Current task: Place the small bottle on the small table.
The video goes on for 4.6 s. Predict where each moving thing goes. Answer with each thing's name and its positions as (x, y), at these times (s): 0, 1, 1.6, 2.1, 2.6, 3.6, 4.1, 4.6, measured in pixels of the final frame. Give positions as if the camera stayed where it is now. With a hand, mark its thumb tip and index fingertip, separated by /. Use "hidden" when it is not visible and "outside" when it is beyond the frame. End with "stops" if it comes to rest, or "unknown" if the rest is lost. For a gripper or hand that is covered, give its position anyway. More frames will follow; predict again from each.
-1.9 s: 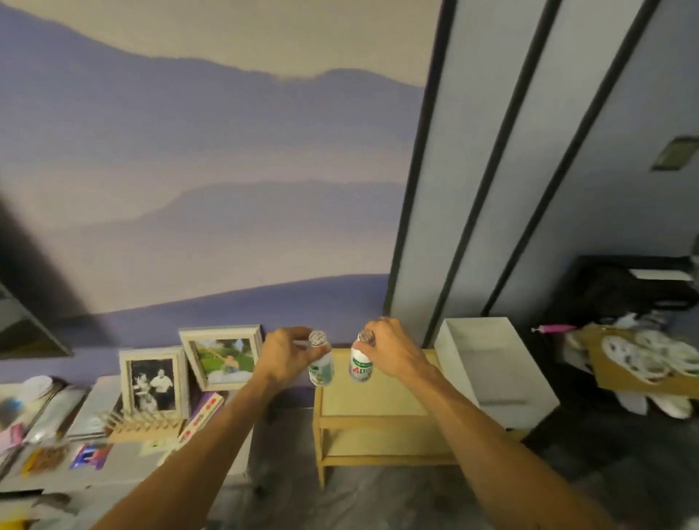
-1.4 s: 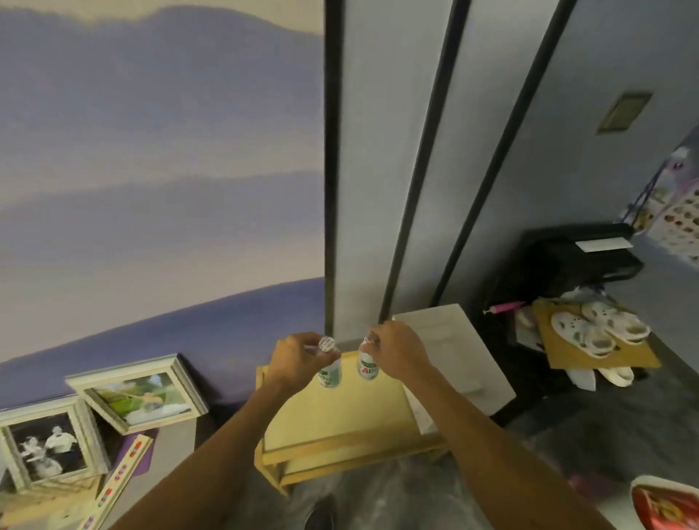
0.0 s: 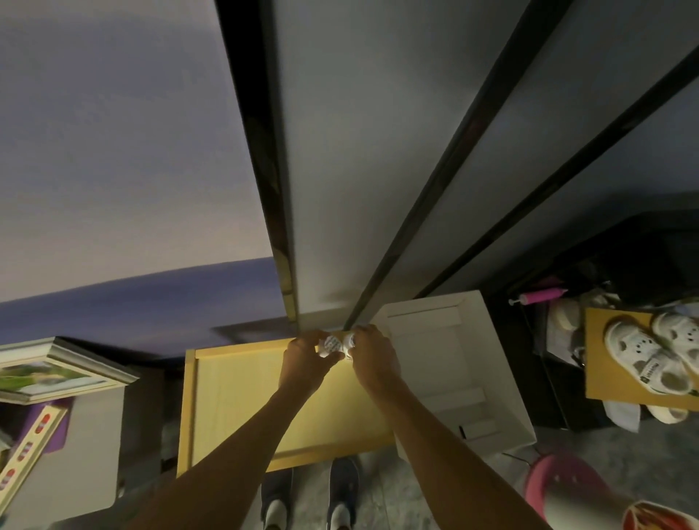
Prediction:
left hand: (343, 357)/(331, 339) outside unknown
right hand: (351, 345)/(355, 333) (164, 408)/(247, 296) outside outside outside outside outside unknown

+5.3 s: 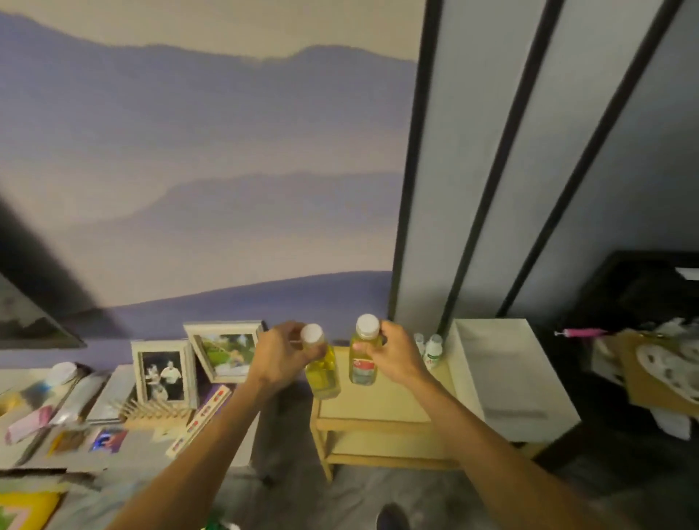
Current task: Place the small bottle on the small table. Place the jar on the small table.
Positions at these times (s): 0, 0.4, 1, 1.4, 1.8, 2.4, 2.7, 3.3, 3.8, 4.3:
yellow drink bottle with white cap: (319, 362) (366, 332) (371, 341) stops
yellow drink bottle with red label: (365, 351) (391, 334) (391, 350) stops
left hand: (326, 347)/(309, 333) (374, 324)/(360, 314) (376, 340)/(368, 331) (379, 343)/(367, 332) (368, 328)/(357, 313) (276, 282)/(243, 265) (215, 320)/(167, 309) outside outside outside
right hand: (353, 344)/(364, 328) (383, 330)/(390, 318) (385, 348)/(391, 336) (386, 351)/(392, 337) (387, 335)/(394, 318) (333, 282)/(361, 257) (290, 298)/(322, 263) (119, 525)/(165, 437) outside outside

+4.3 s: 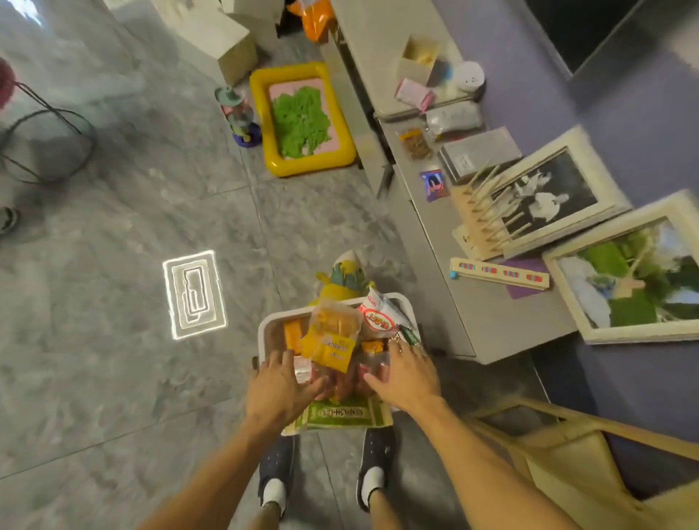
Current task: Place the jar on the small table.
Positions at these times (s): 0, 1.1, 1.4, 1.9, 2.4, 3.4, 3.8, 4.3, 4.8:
four-pack of pink cans: (344, 381) (359, 364) (437, 381) outside hidden outside outside outside outside
left hand: (331, 373)/(298, 355) (324, 383)/(316, 344) (374, 399)/(368, 330) unknown
right hand: (362, 370)/(392, 337) (380, 403)/(412, 358) (484, 483)/(559, 419) unknown

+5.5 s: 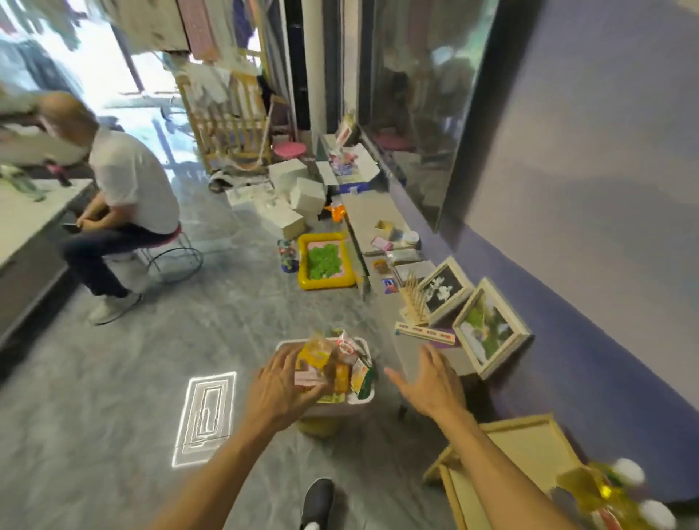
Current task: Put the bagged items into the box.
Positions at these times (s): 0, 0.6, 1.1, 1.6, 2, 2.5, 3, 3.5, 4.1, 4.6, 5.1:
yellow and clear snack bag: (315, 353) (315, 353) (320, 351) (318, 344) (340, 303) (442, 265) (618, 441) outside outside outside outside
white snack bag with red oval logo: (347, 349) (347, 349) (344, 347) (343, 344) (376, 302) (495, 301) outside outside outside outside outside
left hand: (331, 381)/(307, 350) (312, 345)/(291, 338) (329, 349)/(304, 338) (324, 342)/(309, 335) (339, 297)/(335, 288) (443, 265)/(441, 245) (639, 447)/(654, 397) outside outside outside outside
right hand: (385, 363)/(423, 339) (332, 339)/(357, 330) (336, 352)/(357, 336) (345, 350)/(352, 337) (374, 304)/(389, 296) (489, 301)/(526, 306) outside outside outside outside outside

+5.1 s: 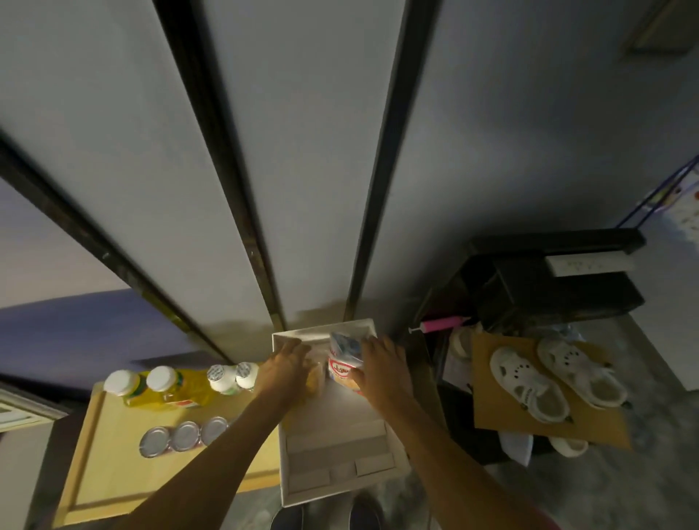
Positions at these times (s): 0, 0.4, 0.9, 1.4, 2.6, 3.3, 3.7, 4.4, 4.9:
yellow and clear snack bag: (312, 377) (300, 388) stops
left hand: (313, 362)/(311, 344) (290, 336)/(257, 283) (135, 440)/(84, 353) outside outside outside outside unknown
right hand: (346, 368)/(360, 337) (348, 337)/(400, 300) (286, 400)/(373, 319) outside outside outside outside unknown

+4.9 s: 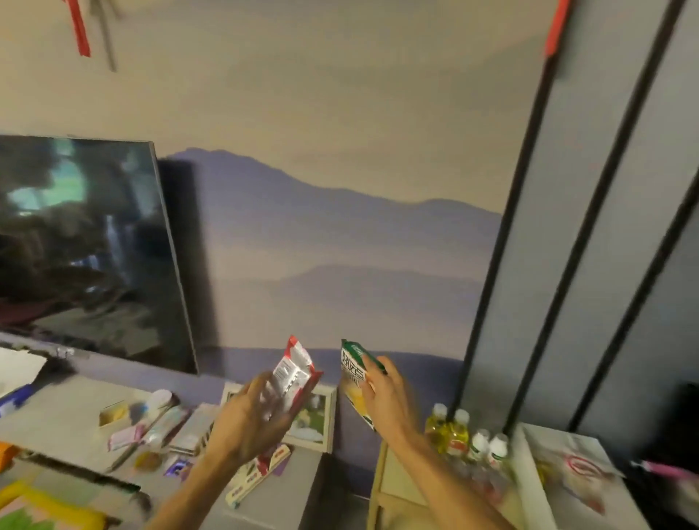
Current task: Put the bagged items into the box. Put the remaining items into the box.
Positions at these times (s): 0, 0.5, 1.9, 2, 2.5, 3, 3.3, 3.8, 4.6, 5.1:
red and silver snack packet: (289, 381) (520, 430) (586, 464) (584, 468) (574, 484) (574, 500) (574, 500) (574, 500) hidden hidden
green, white and orange snack packet: (357, 380) (594, 442) (611, 490) (606, 501) (594, 512) (607, 527) (607, 527) (607, 527) hidden hidden
left hand: (302, 402)/(279, 378) (541, 456)/(492, 408) (604, 468)/(569, 458) (602, 474)/(570, 459) (590, 501)/(554, 476) (590, 402)/(544, 379) (563, 362)/(520, 341) (495, 382)/(439, 360) outside outside
right hand: (361, 380)/(366, 351) (604, 439)/(610, 405) (612, 478)/(613, 475) (607, 489)/(606, 484) (606, 519)/(603, 494) (633, 422)/(667, 416) (626, 378)/(665, 366) (549, 377)/(575, 352) outside/(320, 494) outside

